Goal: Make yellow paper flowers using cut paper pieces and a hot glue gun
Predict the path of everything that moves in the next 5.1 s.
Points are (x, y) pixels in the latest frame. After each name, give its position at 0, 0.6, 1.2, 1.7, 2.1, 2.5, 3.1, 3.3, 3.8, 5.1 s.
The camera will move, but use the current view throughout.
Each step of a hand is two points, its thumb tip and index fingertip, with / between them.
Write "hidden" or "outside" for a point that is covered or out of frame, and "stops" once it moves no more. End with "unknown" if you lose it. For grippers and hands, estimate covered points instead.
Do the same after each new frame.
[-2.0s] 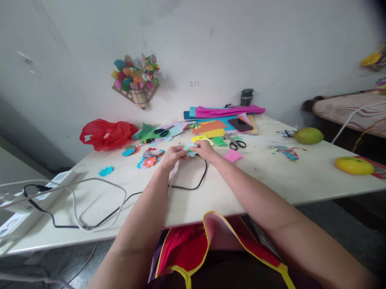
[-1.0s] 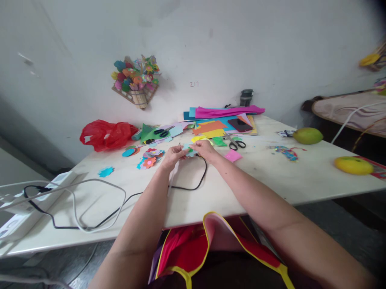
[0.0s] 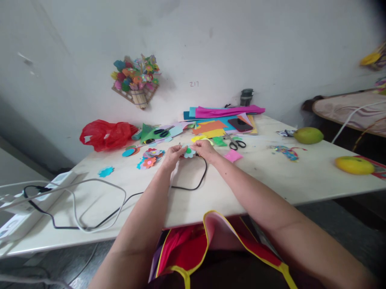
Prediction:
left hand: (188, 147)/(185, 153) (187, 146)/(184, 153) (188, 146)/(185, 152) (189, 145)/(186, 152) (190, 146)/(186, 153) (185, 142)/(186, 150) (187, 142)/(185, 152) (189, 143)/(185, 153) (184, 140)/(183, 151) (187, 142)/(183, 153)

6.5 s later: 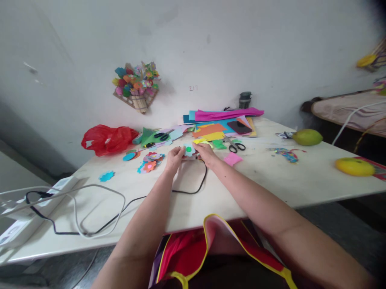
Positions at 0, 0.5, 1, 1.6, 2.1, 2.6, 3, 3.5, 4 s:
light blue paper flower with green center: (189, 149) (190, 151) (190, 151) (186, 147) (155, 140) (150, 157) (152, 156) stops
left hand: (186, 147)/(185, 154) (187, 147)/(185, 154) (188, 148)/(186, 155) (181, 147)/(180, 152) (152, 144)/(152, 147) (148, 153)/(147, 158) (153, 144)/(155, 147) (189, 155)/(189, 152) (193, 160)/(194, 150)
right hand: (192, 143)/(193, 150) (189, 148)/(197, 153) (189, 148)/(193, 151) (194, 142)/(194, 147) (208, 136)/(208, 140) (211, 136)/(212, 140) (213, 135)/(213, 137) (213, 138)/(215, 140) (213, 145)/(216, 145)

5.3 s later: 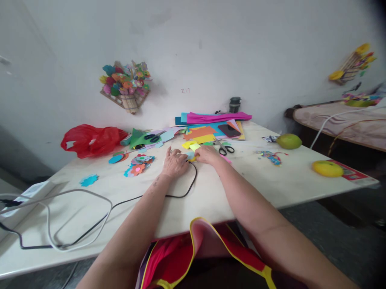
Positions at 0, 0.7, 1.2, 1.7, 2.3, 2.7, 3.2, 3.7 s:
right hand: (198, 158)/(195, 157) (195, 158)/(193, 154) (194, 154)/(190, 152) (200, 153)/(194, 150) (196, 155)/(192, 151) (195, 154)/(192, 155) (212, 143)/(209, 141) (209, 143)/(208, 144)

